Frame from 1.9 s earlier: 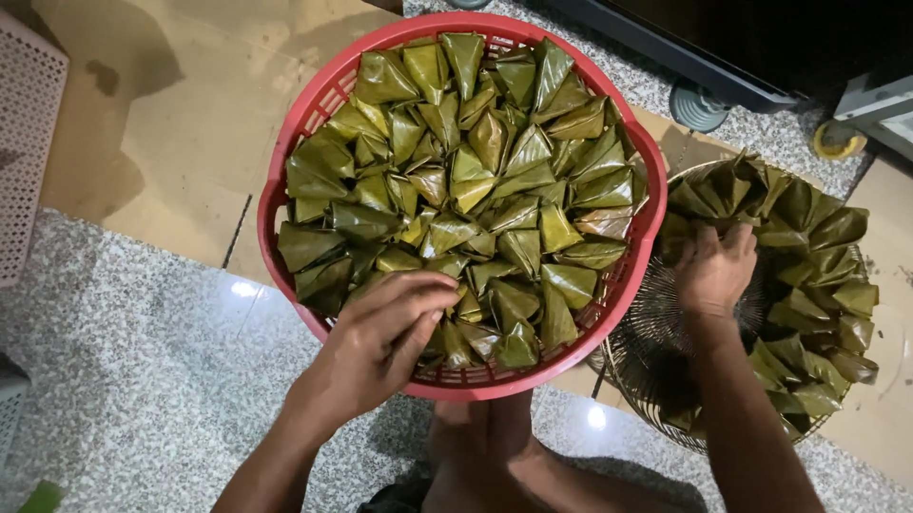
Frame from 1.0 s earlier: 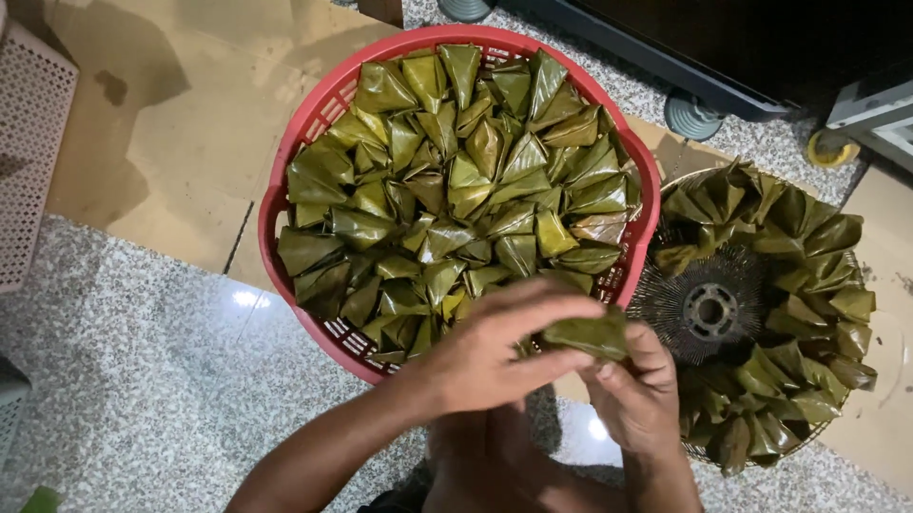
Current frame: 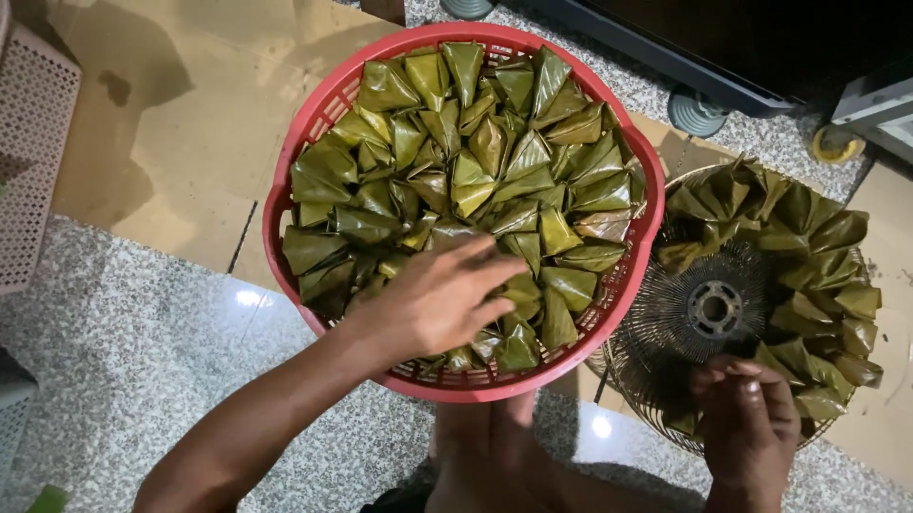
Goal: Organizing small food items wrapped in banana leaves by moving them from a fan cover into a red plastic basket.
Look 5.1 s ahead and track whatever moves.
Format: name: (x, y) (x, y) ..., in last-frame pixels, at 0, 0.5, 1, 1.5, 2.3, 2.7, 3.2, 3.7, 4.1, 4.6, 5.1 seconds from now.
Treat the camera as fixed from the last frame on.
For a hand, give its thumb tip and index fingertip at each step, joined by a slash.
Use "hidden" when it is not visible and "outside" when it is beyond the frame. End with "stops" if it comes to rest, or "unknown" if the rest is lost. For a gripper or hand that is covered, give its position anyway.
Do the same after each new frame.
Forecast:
glossy banana leaf packet: (519, 292) (539, 274) (545, 308) (548, 301) (535, 298) stops
brownish banana leaf packet: (679, 256) (679, 256) (679, 256) (702, 262) (726, 321) (606, 350) (519, 331) (479, 368) (475, 347) hidden hidden
left hand: (509, 299)/(522, 263) (520, 289)/(536, 253) (505, 313)/(536, 294) (525, 303)/(540, 301) (563, 371)/(583, 324) (598, 400)/(596, 321) (527, 371)/(526, 301) (490, 391)/(472, 343) (461, 386)/(479, 355) (457, 369)/(488, 334) (469, 385)/(511, 336)
right hand: (748, 384)/(741, 371) (734, 381)/(729, 368) (739, 385)/(735, 371) (676, 246)/(705, 259) (740, 346)/(750, 321) (633, 368)/(654, 342) (539, 323)/(535, 285) (485, 363)/(462, 330) (529, 352)/(508, 312) (714, 287)/(726, 277) (674, 254)/(693, 236)

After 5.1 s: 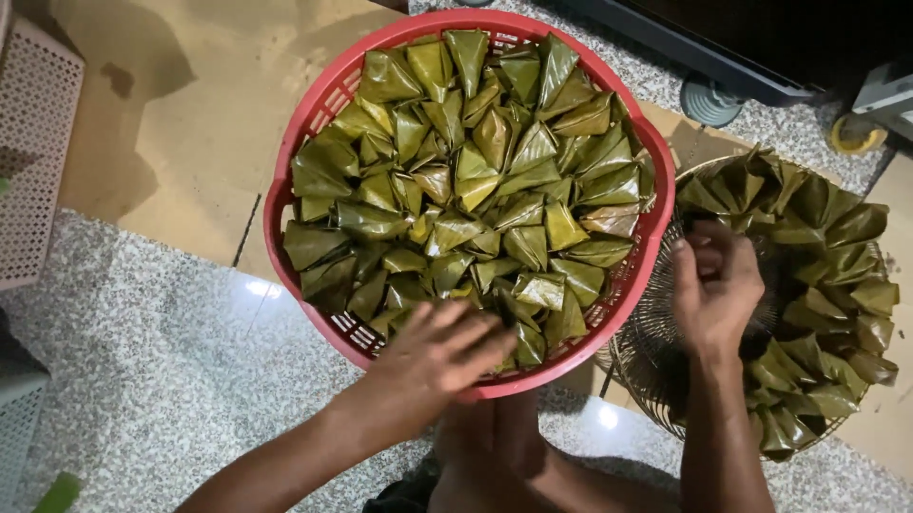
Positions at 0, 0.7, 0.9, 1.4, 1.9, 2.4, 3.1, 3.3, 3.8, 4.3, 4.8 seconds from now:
dark olive banana leaf packet: (702, 235) (421, 273) (423, 264) (451, 240) (474, 220) (493, 204) (485, 200) stops
olive banana leaf packet: hidden hidden hidden hidden hidden hidden hidden (712, 194) (708, 322) (613, 364) (578, 369)
left hand: (471, 382)/(513, 333) (418, 303)/(418, 250) (417, 293)/(429, 263) (454, 234)/(454, 223) (488, 226)/(505, 218) (462, 213)/(493, 202) (440, 224)/(445, 205) (416, 257)/(419, 242) (575, 364)/(586, 309) (583, 381)/(600, 335) (547, 394)/(561, 372)
right hand: (681, 247)/(701, 229) (753, 367)/(766, 354) (758, 383)/(768, 375) (736, 372)/(751, 359) (740, 382)/(747, 370) (729, 352)/(740, 341) (697, 207)/(706, 194) (692, 224)/(693, 212) (672, 341)/(738, 315) (596, 396)/(645, 355) (567, 407)/(592, 360)

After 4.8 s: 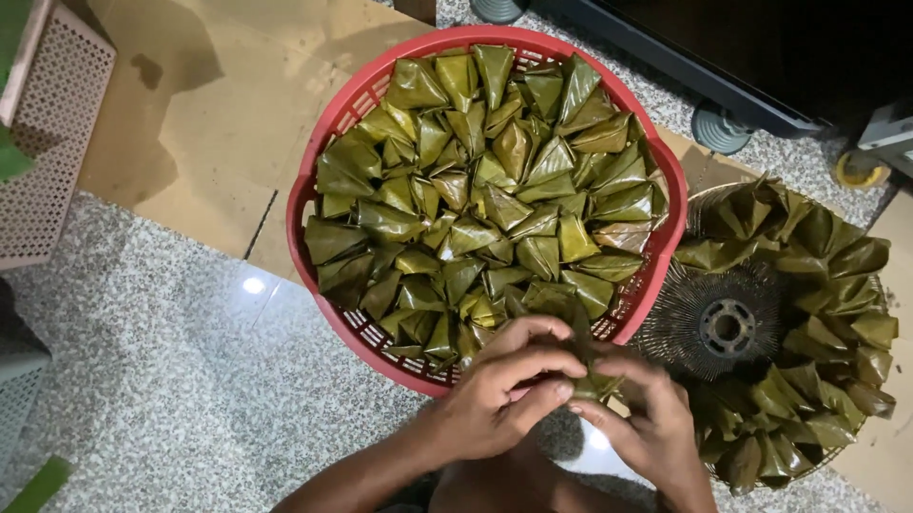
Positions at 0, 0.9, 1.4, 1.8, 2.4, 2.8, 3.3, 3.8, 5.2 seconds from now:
olive banana leaf packet: (592, 373) (427, 233) (449, 230) (468, 228) stops
green banana leaf packet: (705, 255) (705, 255) (705, 255) (705, 255) (741, 256) (630, 328) (470, 257) (400, 260) (404, 247)
left hand: (563, 394)/(578, 373) (348, 258)/(339, 235) (363, 270)/(348, 244) (368, 277)/(352, 251) (378, 278)/(364, 255) (485, 326)/(493, 292) (297, 272)/(282, 252) (303, 266)/(292, 245) (357, 280)/(346, 262)
right hand: (575, 412)/(604, 366) (437, 240)/(425, 215) (457, 238)/(433, 206) (731, 198)/(734, 186) (725, 277)/(765, 261) (629, 367)/(645, 301) (486, 289)/(473, 242) (418, 266)/(404, 254) (731, 258)/(749, 258)

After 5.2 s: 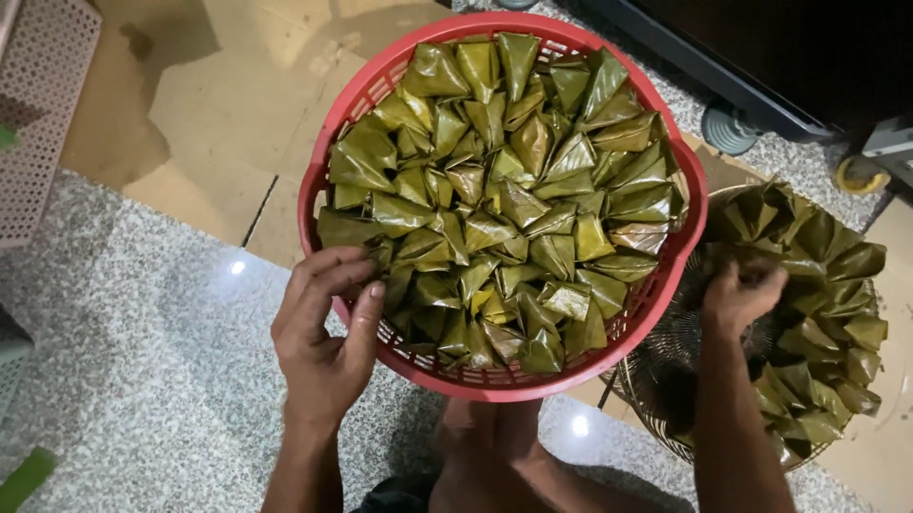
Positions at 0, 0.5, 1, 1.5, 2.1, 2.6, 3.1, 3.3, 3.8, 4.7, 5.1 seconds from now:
triangular banana leaf packet: (756, 265) (673, 356) (613, 389) (568, 339) (495, 356) (485, 357) (523, 357) stops
dark green banana leaf packet: hidden hidden hidden hidden hidden hidden hidden hidden (776, 222) (803, 260) (644, 313)
left hand: (378, 289)/(367, 271) (606, 394)/(605, 322) (576, 420)/(579, 347) (516, 358)/(517, 319) (444, 347)/(440, 330) (450, 335)/(448, 314) (502, 387)/(511, 370) (508, 383)/(516, 373) (513, 378)/(516, 360) (518, 362)/(523, 346) (629, 367)/(599, 275)
right hand: (733, 265)/(751, 266) (666, 375)/(706, 319) (598, 412)/(636, 375) (570, 363)/(624, 287) (521, 394)/(506, 364) (509, 395)/(496, 367) (538, 394)/(541, 394) (603, 362)/(599, 309) (741, 218)/(781, 220) (783, 253)/(812, 251) (634, 347)/(700, 316)

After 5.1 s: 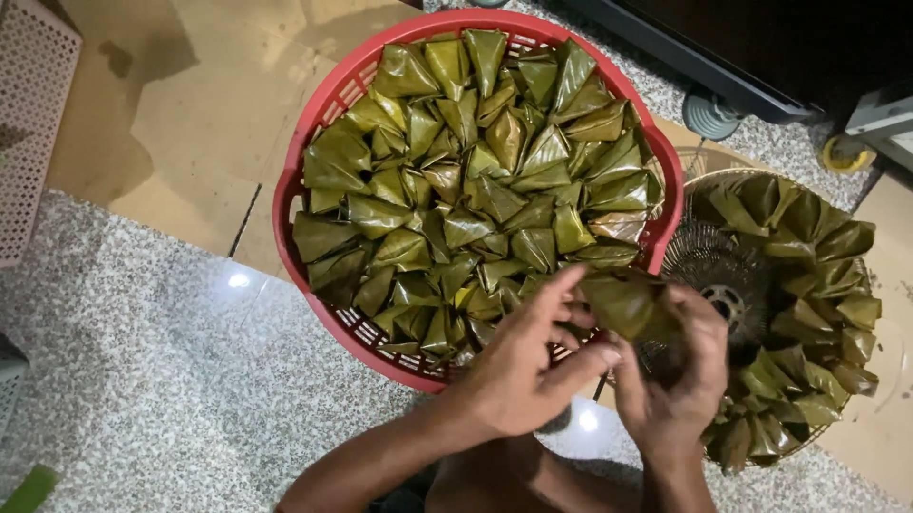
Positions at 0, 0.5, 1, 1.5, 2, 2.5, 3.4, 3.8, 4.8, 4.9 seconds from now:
dark green banana leaf packet: (625, 304) (582, 310) (569, 322) (543, 328) (539, 347) (551, 340) (514, 318) (486, 275) (441, 325) (442, 327)
left hand: (608, 358)/(579, 268) (575, 356)/(557, 288) (562, 351)/(539, 277) (533, 345)/(534, 300) (547, 361)/(536, 326) (552, 372)/(565, 317) (503, 346)/(509, 308) (442, 316)/(432, 274) (433, 363)/(429, 343) (429, 355)/(427, 338)
right hand: (619, 338)/(680, 304) (574, 345)/(594, 308) (562, 356)/(597, 330) (543, 370)/(577, 352) (560, 376)/(595, 343) (566, 358)/(576, 309) (524, 351)/(517, 301) (531, 301)/(516, 272) (486, 383)/(474, 368) (493, 402)/(478, 378)

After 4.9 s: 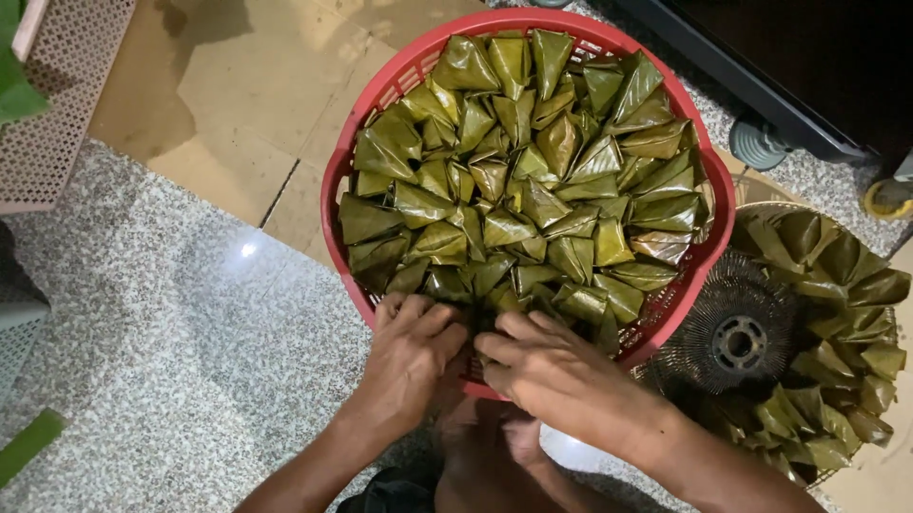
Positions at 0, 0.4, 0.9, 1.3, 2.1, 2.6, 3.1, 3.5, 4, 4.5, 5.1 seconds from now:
dark green banana leaf packet: (476, 328) (457, 343) (497, 353) stops
folded banana leaf packet: hidden hidden hidden (804, 242) (797, 281) (659, 370) (573, 272) (565, 268) (508, 303) (497, 297) (508, 303)
left hand: (463, 354)/(462, 336) (445, 362)/(453, 336) (485, 396)/(486, 376) (487, 411)/(487, 375) (437, 325)/(434, 312) (650, 402)/(671, 340) (564, 325)/(540, 276) (485, 343)/(483, 319) (492, 396)/(489, 377) (491, 400)/(490, 378) (499, 402)/(494, 367)
right hand: (522, 409)/(508, 383) (476, 366)/(466, 336) (541, 395)/(535, 388) (761, 261)/(794, 226) (777, 272)/(827, 276) (657, 393)/(678, 363) (577, 318)/(590, 240) (560, 299)/(574, 243) (515, 324)/(488, 303) (520, 310)/(506, 295) (573, 276)/(536, 267)

